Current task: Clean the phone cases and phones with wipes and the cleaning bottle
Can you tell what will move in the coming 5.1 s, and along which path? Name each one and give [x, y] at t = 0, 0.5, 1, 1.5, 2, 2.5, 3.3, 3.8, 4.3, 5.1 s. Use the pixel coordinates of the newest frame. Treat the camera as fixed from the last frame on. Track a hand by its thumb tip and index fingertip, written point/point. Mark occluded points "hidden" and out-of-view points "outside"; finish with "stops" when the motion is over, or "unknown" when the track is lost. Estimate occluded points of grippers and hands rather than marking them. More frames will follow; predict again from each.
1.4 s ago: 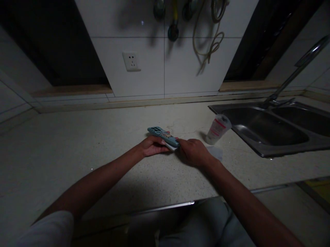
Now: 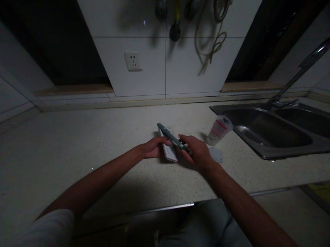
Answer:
blue phone case: [173, 138] [189, 132] [183, 137] [182, 140] [176, 142] stops
smartphone with black screen: [168, 148] [166, 139] [163, 138] [159, 137] [156, 136] [147, 140] stops
white wipe: [216, 155] [216, 155] [216, 155] [216, 155] [216, 155] [216, 155] [214, 156] [213, 156] [182, 150] [169, 147]
left hand: [169, 144]/[173, 143] [174, 138]/[167, 130] [169, 144]/[162, 127] [165, 140]/[156, 129] [161, 138]/[154, 133] [162, 137]/[153, 132] [182, 159]/[181, 146] [185, 160]/[186, 149] [187, 148]/[187, 144] [168, 139]/[173, 137]
right hand: [181, 149]/[177, 137] [201, 132]/[199, 127] [191, 139]/[190, 136] [188, 146]/[185, 139] [187, 148]/[183, 141] [188, 148]/[183, 142] [198, 156]/[197, 148] [206, 153]/[203, 145] [183, 137]/[184, 132] [230, 141]/[238, 132]

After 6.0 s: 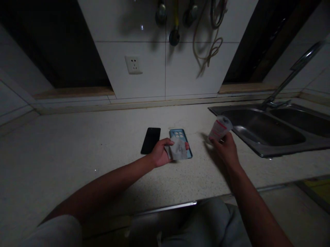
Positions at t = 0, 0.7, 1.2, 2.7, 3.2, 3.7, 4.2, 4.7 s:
white wipe: [178, 150] [174, 149] [172, 152] [169, 163] stops
clear cleaning bottle with pink label: [219, 130] [208, 127] [193, 127] [188, 135] stops
left hand: [173, 144]/[184, 139] [175, 145]/[180, 143] [175, 133]/[182, 143] [189, 157]/[183, 152] [188, 160]/[185, 151] [188, 161]/[185, 149] [187, 161]/[184, 151] [187, 161]/[184, 151]
right hand: [210, 137]/[216, 133] [200, 134]/[202, 130] [186, 134]/[189, 130] [191, 130]/[187, 138] [191, 131]/[186, 137] [190, 131]/[185, 136] [189, 131]/[183, 134] [188, 130]/[184, 133]

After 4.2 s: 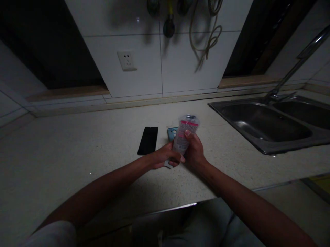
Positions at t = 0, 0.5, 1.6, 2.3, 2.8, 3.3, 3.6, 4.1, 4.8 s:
white wipe: [168, 164] [168, 164] [170, 165] [172, 149] [177, 147] [181, 153] [182, 154] [182, 156] [169, 149]
clear cleaning bottle with pink label: [185, 134] [185, 134] [192, 134] [217, 120] [205, 124] [204, 128] [197, 130] [195, 133] [202, 129]
left hand: [185, 162]/[182, 151] [185, 162]/[181, 151] [183, 165]/[183, 154] [168, 149]/[179, 137] [175, 140]/[179, 136] [184, 149]/[186, 142] [184, 151]/[186, 143] [182, 148]/[187, 142] [173, 137]/[175, 140]
right hand: [186, 131]/[181, 133] [185, 129]/[182, 132] [198, 128]/[188, 136] [217, 119]/[212, 117] [195, 125]/[199, 123] [193, 128]/[198, 129] [189, 130]/[193, 131] [186, 133]/[191, 134] [208, 121]/[206, 121]

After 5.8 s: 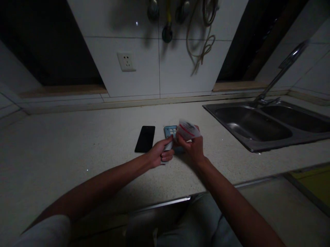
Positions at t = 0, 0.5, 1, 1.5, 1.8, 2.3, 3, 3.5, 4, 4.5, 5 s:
blue phone case: [173, 135] [173, 135] [173, 135] [173, 135] [173, 135] [173, 135] [174, 139] [171, 143] [171, 144] [173, 146] [177, 149]
white wipe: [167, 148] [168, 148] [168, 150] [170, 147] [168, 144] [171, 140] [179, 136] [178, 142] [177, 142] [182, 131] [169, 131]
clear cleaning bottle with pink label: [187, 131] [209, 120] [218, 126] stops
left hand: [174, 137]/[175, 145] [174, 140]/[179, 142] [174, 140]/[179, 142] [168, 132]/[178, 137] [162, 128]/[171, 130] [167, 128]/[172, 128] [169, 143]/[167, 133] [167, 145]/[170, 132] [169, 139]/[174, 136] [168, 132]/[178, 135] [172, 137]/[181, 137]
right hand: [177, 135]/[180, 129] [200, 122]/[209, 119] [210, 123]/[218, 125] [176, 142]/[176, 134] [166, 134]/[167, 131] [172, 132]/[170, 128] [177, 128]/[176, 128] [172, 134]/[172, 133] [172, 133]/[172, 132] [182, 127]/[184, 121] [171, 134]/[167, 131]

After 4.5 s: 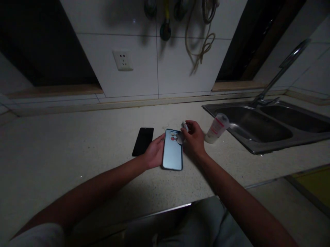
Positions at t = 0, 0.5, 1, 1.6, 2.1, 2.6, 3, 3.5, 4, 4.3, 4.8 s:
white wipe: [182, 133] [168, 133] [164, 141] [162, 149] [164, 153] stops
left hand: [167, 134]/[177, 138] [172, 139]/[181, 139] [169, 139]/[178, 137] [166, 135]/[175, 135] [165, 135]/[176, 135] [167, 134]/[176, 134] [169, 135]/[177, 135] [169, 135]/[177, 136] [170, 137]/[178, 136] [171, 138]/[176, 137] [171, 139]/[175, 138]
right hand: [182, 129]/[184, 123] [170, 136]/[165, 133] [167, 146]/[161, 144] [166, 152]/[160, 153] [169, 153]/[165, 156] stops

